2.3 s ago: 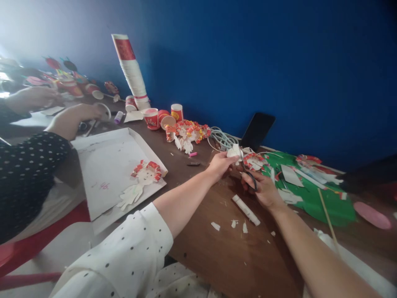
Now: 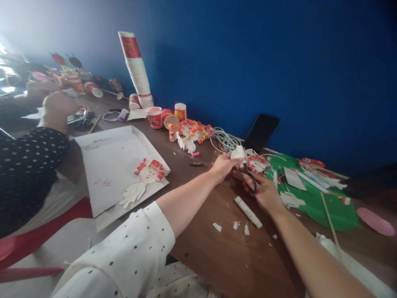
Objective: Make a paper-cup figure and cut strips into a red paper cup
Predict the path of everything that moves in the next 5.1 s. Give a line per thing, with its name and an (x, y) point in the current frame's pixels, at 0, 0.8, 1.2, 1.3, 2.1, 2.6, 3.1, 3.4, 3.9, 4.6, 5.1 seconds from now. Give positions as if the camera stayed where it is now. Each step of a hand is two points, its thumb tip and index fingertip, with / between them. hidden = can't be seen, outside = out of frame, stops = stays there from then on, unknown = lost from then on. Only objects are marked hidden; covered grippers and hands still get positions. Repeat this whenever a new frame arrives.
black-handled scissors: (247, 171) (248, 171) (247, 171) (247, 170) (255, 169) (265, 164) (265, 163) (267, 163) (266, 163) (271, 163) (270, 165)
white paper figure body cutout: (238, 155) (240, 156) (239, 156) (239, 156) (234, 151) (247, 163) (247, 165) (248, 167) (247, 167) (248, 168) (246, 165)
left hand: (242, 158)/(242, 160) (245, 159)/(243, 161) (245, 159)/(243, 160) (244, 158)/(242, 160) (238, 150)/(236, 153) (252, 164)/(250, 165) (253, 167)/(250, 168) (255, 170)/(251, 170) (254, 169)/(250, 169) (254, 170)/(251, 169) (251, 167)/(248, 165)
right hand: (243, 175)/(239, 175) (243, 174)/(241, 179) (243, 175)/(239, 176) (243, 175)/(239, 174) (248, 173)/(247, 166) (254, 172)/(257, 161) (252, 172)/(256, 162) (255, 172)/(258, 162) (253, 172)/(257, 161) (257, 170)/(262, 163) (259, 169)/(261, 161)

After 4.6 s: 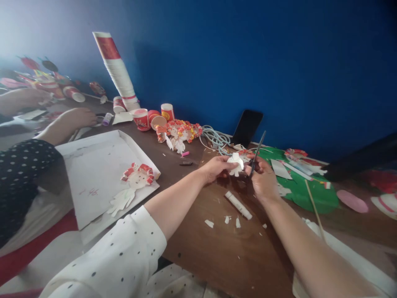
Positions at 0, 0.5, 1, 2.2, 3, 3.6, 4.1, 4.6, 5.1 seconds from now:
black-handled scissors: (256, 156) (256, 158) (250, 161) (239, 168) stops
white paper figure body cutout: (236, 163) (234, 160) (233, 158) (229, 153) stops
left hand: (241, 164)/(238, 164) (238, 162)/(235, 160) (238, 160)/(234, 160) (233, 154)/(230, 156) stops
right hand: (243, 164)/(248, 157) (245, 163)/(248, 155) (242, 165)/(243, 158) (238, 172)/(233, 168) (235, 169)/(232, 167) (234, 169)/(232, 169) (233, 169)/(232, 171) (234, 170)/(232, 170) (233, 168)/(231, 165)

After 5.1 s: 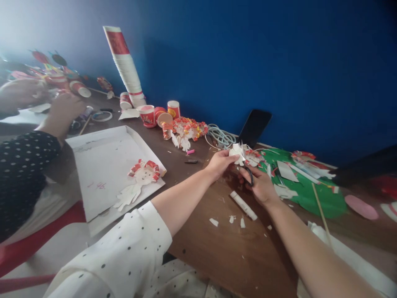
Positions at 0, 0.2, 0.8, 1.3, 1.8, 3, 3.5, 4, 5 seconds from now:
right hand: (240, 168)/(237, 165) (240, 169)/(237, 166) (241, 169)/(237, 168) (241, 168)/(237, 172) (240, 168)/(236, 170) (240, 169)/(239, 176) (240, 169)/(236, 170) (240, 170)/(236, 171) (240, 172)/(235, 168)

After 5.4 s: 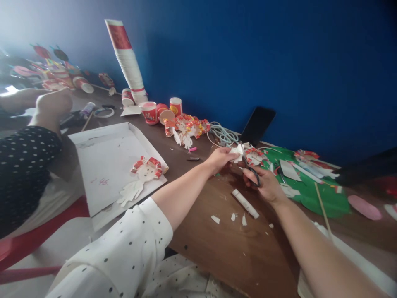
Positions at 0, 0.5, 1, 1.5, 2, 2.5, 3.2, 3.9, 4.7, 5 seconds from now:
black-handled scissors: (247, 166) (249, 168) (249, 168) (246, 170) (264, 157) (265, 158) (262, 157) (266, 158) (262, 159) (269, 160)
white paper figure body cutout: (237, 153) (237, 154) (237, 153) (228, 145) (239, 155) (246, 160) (244, 162) (237, 156) (247, 156) (241, 153)
left hand: (241, 154)/(238, 156) (241, 154)/(238, 156) (241, 155)/(238, 156) (229, 144)/(228, 147) (242, 154)/(239, 157) (248, 160)/(242, 163) (248, 160)/(242, 162) (240, 151)/(238, 154) (251, 165)/(246, 160) (243, 160)/(241, 157)
right hand: (244, 169)/(240, 173) (244, 170)/(245, 177) (245, 170)/(241, 173) (239, 173)/(237, 170) (252, 163)/(253, 154) (252, 162)/(256, 156) (249, 165)/(255, 157) (253, 161)/(256, 156) (249, 164)/(253, 157) (254, 161)/(260, 156)

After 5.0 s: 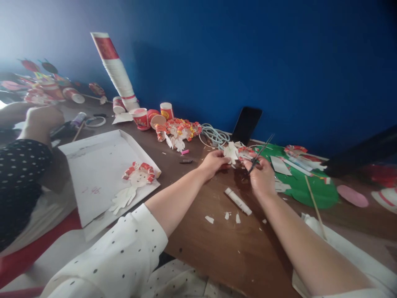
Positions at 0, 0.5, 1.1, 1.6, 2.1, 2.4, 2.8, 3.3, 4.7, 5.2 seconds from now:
black-handled scissors: (257, 157) (252, 156) (253, 156) (253, 155) (253, 155) (253, 155) (254, 155) (253, 157) (231, 169) (243, 161)
white paper figure body cutout: (231, 152) (237, 154) (238, 156) (239, 156) (238, 156) (238, 155) (239, 154) (238, 155) (224, 143) (235, 138)
left hand: (233, 159)/(231, 156) (237, 161)/(235, 159) (234, 157)/(231, 158) (233, 156)/(230, 158) (232, 155)/(230, 158) (232, 156)/(229, 158) (234, 158)/(231, 158) (234, 156)/(229, 158) (219, 145)/(218, 147) (228, 141)/(227, 143)
right hand: (244, 160)/(249, 154) (239, 161)/(243, 155) (240, 162)/(244, 155) (239, 162)/(245, 155) (238, 162)/(245, 156) (238, 162)/(245, 155) (239, 162)/(245, 155) (240, 162)/(244, 156) (226, 173)/(223, 170) (237, 164)/(233, 161)

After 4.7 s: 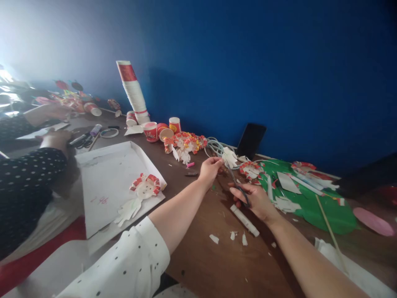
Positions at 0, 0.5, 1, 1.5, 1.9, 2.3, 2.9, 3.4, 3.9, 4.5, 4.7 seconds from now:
black-handled scissors: (237, 185) (248, 177) (246, 181) (244, 182) (244, 182) (244, 181) (245, 180) (249, 180) stops
white paper figure body cutout: (230, 157) (240, 153) (239, 155) (238, 154) (239, 154) (240, 155) (244, 158) (248, 163) stops
left hand: (224, 160)/(223, 161) (234, 156)/(232, 158) (233, 157)/(232, 158) (233, 156)/(231, 157) (235, 156)/(232, 158) (235, 156)/(231, 159) (239, 159)/(235, 162) (244, 162)/(239, 165) stops
right hand: (232, 189)/(229, 186) (242, 180)/(239, 176) (238, 181)/(235, 182) (237, 183)/(234, 185) (238, 183)/(235, 184) (237, 183)/(236, 186) (240, 180)/(236, 181) (243, 178)/(240, 184) stops

